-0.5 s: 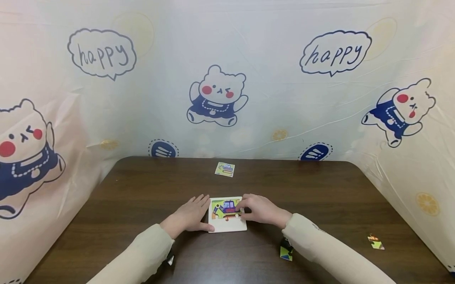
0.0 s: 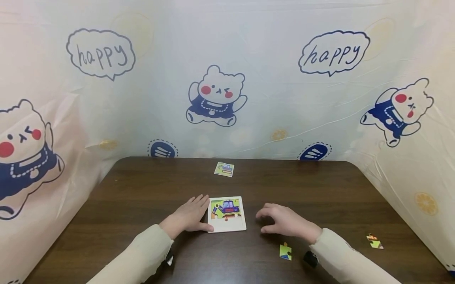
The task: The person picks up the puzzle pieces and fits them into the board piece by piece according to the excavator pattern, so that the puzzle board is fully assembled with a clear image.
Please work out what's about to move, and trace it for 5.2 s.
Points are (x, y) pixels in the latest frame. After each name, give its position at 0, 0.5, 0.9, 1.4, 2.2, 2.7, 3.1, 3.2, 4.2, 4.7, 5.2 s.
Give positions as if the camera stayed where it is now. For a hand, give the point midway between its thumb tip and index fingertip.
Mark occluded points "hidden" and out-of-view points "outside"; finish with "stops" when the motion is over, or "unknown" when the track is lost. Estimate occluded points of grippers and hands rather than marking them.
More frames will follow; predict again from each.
green puzzle piece with blue triangle: (285, 252) (285, 252) (285, 252) (286, 249) (262, 235) (231, 228) (218, 225) stops
right hand: (252, 226) (274, 245) (283, 254) (284, 253) (258, 237) (228, 228) (217, 225) (215, 225) (211, 226) stops

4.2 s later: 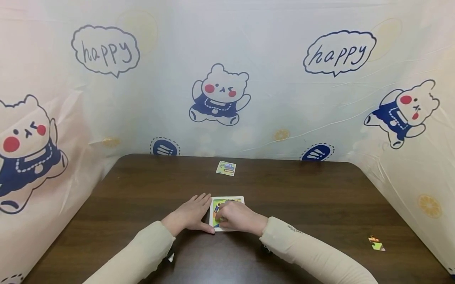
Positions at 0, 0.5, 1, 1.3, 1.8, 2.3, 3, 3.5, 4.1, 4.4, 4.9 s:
right hand: (212, 225) (213, 223) (213, 222) (215, 217) (213, 216) (214, 218) (245, 214) (292, 232) (322, 255) stops

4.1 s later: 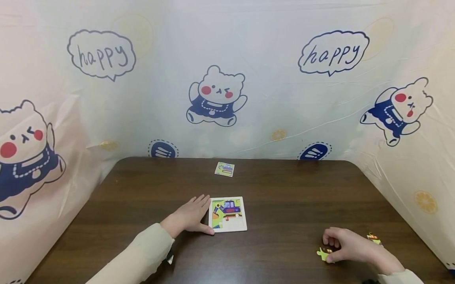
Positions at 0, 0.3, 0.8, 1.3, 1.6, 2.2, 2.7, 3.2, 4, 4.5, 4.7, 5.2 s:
lime green puzzle piece with tabs: (324, 254) (325, 252) (324, 250) (321, 245) (309, 234) (265, 211) (233, 213) (227, 222) stops
right hand: (320, 254) (322, 255) (320, 252) (316, 248) (303, 238) (260, 215) (229, 217) (220, 226) (220, 227) (240, 215) (258, 212) (313, 212)

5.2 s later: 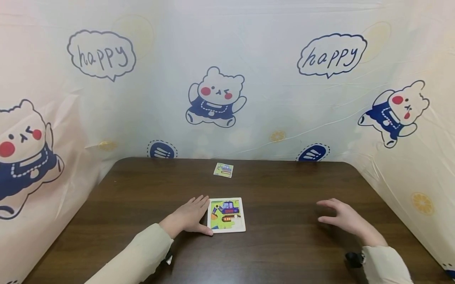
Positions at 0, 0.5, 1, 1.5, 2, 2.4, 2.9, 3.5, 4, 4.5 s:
green puzzle piece with orange stripe: (372, 242) (372, 242) (372, 241) (371, 241) (369, 240) (352, 227) (303, 204) (253, 211) (237, 223) (237, 223)
right hand: (311, 212) (354, 233) (368, 244) (369, 245) (367, 244) (347, 230) (298, 207) (249, 214) (232, 228) (229, 227)

